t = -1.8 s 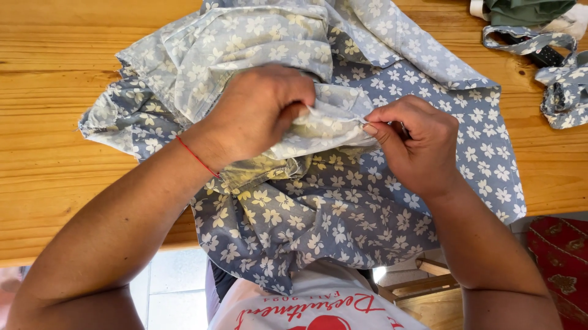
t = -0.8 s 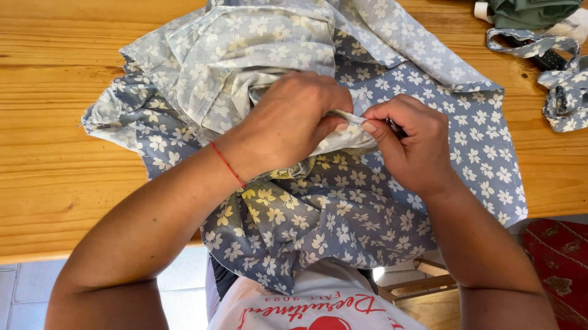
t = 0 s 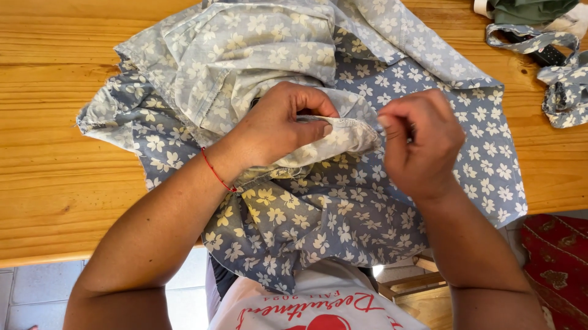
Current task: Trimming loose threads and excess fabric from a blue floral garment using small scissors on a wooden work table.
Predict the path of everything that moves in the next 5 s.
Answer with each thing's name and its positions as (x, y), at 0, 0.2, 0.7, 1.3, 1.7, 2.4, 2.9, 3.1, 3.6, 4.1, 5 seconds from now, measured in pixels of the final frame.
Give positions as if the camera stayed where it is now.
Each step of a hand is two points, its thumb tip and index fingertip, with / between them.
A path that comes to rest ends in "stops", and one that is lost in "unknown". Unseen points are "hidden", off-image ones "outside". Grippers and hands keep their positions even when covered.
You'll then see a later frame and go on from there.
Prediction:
small red and black scissors: (409, 138) (415, 144) (420, 127) (415, 127) (420, 123) (416, 122) (424, 124) (427, 126) (438, 152) (448, 178) (439, 174)
right hand: (386, 109)/(385, 117) (370, 124)/(385, 116) (347, 136)/(345, 138) (350, 136)/(349, 137) (352, 129)/(355, 123) (355, 119)/(349, 129) (354, 119)/(346, 130) (356, 121)/(347, 132) (395, 127)/(408, 58) (351, 140)/(356, 158) (349, 133)/(349, 151)

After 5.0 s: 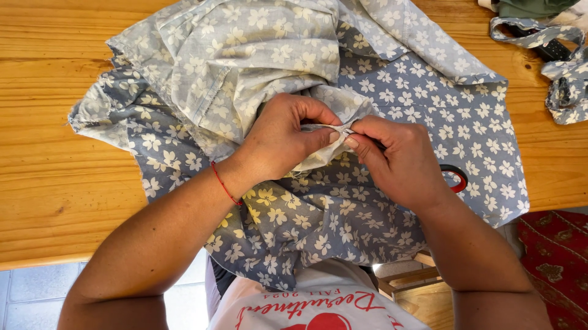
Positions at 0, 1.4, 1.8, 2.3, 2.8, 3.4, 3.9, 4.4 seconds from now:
small red and black scissors: (445, 174) (451, 174) (392, 154) (385, 148) (379, 143) (395, 141) (409, 140) (406, 134)
left hand: (333, 134)/(342, 129) (342, 140)/(347, 137) (339, 141)/(343, 136) (337, 136)/(340, 131) (343, 138)/(345, 137) (340, 135)/(344, 131) (291, 117)/(315, 116) (286, 96)/(275, 100)
right hand: (352, 131)/(351, 149) (361, 129)/(365, 146) (355, 130)/(355, 119) (360, 124)/(362, 133) (340, 136)/(357, 139) (384, 106)/(398, 110) (371, 126)/(368, 133) (375, 126)/(374, 128)

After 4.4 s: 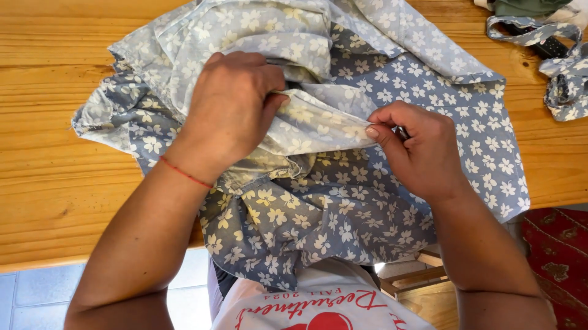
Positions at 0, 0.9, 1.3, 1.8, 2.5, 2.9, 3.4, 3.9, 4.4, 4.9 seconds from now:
small red and black scissors: (402, 133) (421, 122) (413, 110) (401, 110) (398, 109) (400, 121) (403, 136) (374, 153) (385, 141) (440, 108)
left hand: (284, 98)/(272, 102) (328, 140)/(331, 112) (331, 147)/(338, 109) (332, 150)/(340, 111) (329, 148)/(339, 108) (325, 151)/(341, 111) (313, 136)/(323, 135) (333, 139)/(333, 148) (327, 135)/(340, 137) (321, 133)/(331, 143)
right hand: (371, 126)/(371, 127) (355, 131)/(353, 126) (343, 153)/(336, 145) (346, 154)/(339, 152) (347, 146)/(337, 143) (356, 130)/(349, 131) (368, 129)/(367, 134) (367, 141)/(356, 155) (351, 138)/(352, 144) (362, 124)/(360, 129)

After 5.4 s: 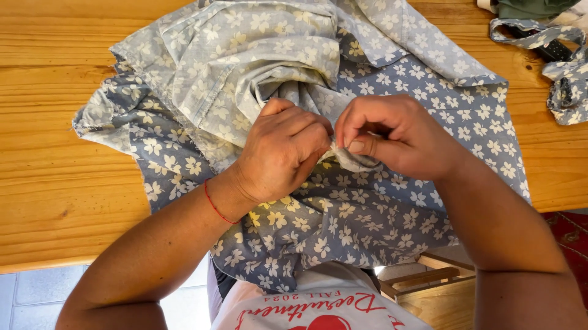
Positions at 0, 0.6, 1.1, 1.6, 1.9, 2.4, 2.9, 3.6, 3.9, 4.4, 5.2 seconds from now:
left hand: (323, 132)/(324, 147) (323, 126)/(320, 140) (304, 120)/(298, 140) (277, 116)/(213, 8) (235, 80)/(223, 77) (302, 125)/(298, 130) (308, 121)/(322, 117) (296, 116)/(306, 120) (292, 98)/(297, 104) (338, 123)/(339, 127) (328, 125)/(327, 128)
right hand: (344, 142)/(346, 148) (342, 137)/(349, 142) (350, 135)/(355, 144) (370, 126)/(371, 135) (370, 133)/(372, 141) (374, 126)/(378, 130) (377, 123)/(381, 131) (369, 122)/(375, 131) (376, 121)/(381, 127) (367, 122)/(373, 130) (363, 131)/(367, 142)

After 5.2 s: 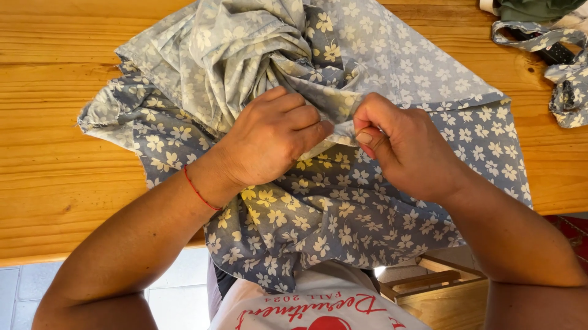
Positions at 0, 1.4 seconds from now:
left hand: (328, 124)/(327, 126) (297, 111)/(296, 124)
right hand: (363, 130)/(367, 141) (374, 128)/(380, 135)

